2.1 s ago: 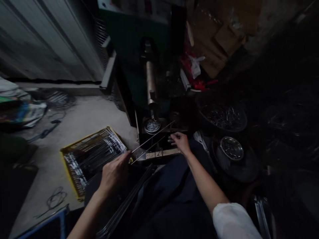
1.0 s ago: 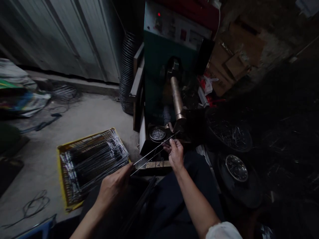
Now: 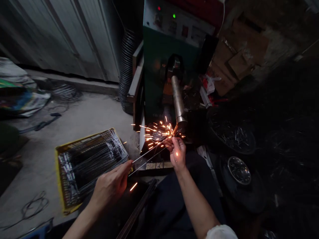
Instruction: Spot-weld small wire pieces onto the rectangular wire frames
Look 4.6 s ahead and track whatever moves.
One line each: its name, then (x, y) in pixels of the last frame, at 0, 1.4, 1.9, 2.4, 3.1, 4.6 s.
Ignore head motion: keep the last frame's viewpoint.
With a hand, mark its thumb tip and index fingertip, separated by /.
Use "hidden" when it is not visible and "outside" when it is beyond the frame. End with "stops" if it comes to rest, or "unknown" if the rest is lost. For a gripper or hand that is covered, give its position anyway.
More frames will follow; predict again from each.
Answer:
rectangular wire frame: (151, 155) hidden hidden (163, 150) (165, 145) (169, 140)
short wire piece: hidden hidden hidden (213, 153) (167, 148) (174, 139)
right hand: (173, 137)/(173, 139) (236, 167)/(236, 167) (238, 168)/(237, 167) (210, 153)/(209, 152) (169, 145)/(170, 147) (174, 138)/(175, 140)

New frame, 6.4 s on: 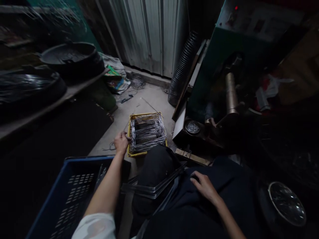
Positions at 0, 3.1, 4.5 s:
black steel thermos cup: hidden (211, 203) (204, 232)
black thermos lid: hidden (235, 212) outside
right hand: (192, 178)/(191, 179) (223, 225)/(232, 181) outside

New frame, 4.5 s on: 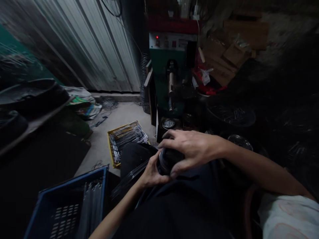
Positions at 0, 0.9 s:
right hand: (172, 173)/(161, 151) (179, 165)/(160, 160)

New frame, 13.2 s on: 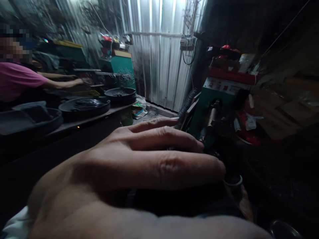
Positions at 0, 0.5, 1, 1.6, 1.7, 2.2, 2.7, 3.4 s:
black steel thermos cup: (174, 201) (166, 184) (177, 165) (183, 173) (183, 174) (188, 178) (190, 178) (194, 183)
black thermos lid: hidden hidden (219, 161) (192, 172) (193, 172) (198, 176) (199, 177) (203, 183)

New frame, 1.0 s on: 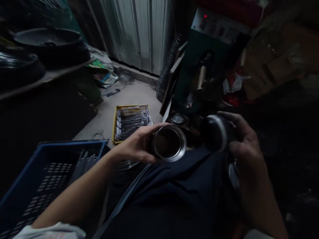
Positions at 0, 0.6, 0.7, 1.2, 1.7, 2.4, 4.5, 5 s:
black steel thermos cup: (165, 142) (172, 145) (172, 145) (177, 147) (179, 147) (183, 152) outside hidden
black thermos lid: (215, 133) (183, 144) (183, 144) (188, 146) (189, 146) (193, 151) hidden hidden
left hand: (161, 162)/(172, 126) (175, 159)/(183, 135) (176, 159)/(183, 135) (180, 161)/(187, 136) (182, 159)/(187, 135) (187, 165)/(191, 139) unknown
right hand: (226, 142)/(218, 114) (190, 154)/(175, 134) (190, 154)/(176, 135) (188, 155)/(181, 136) (191, 158)/(185, 132) (189, 158)/(192, 138) outside unknown

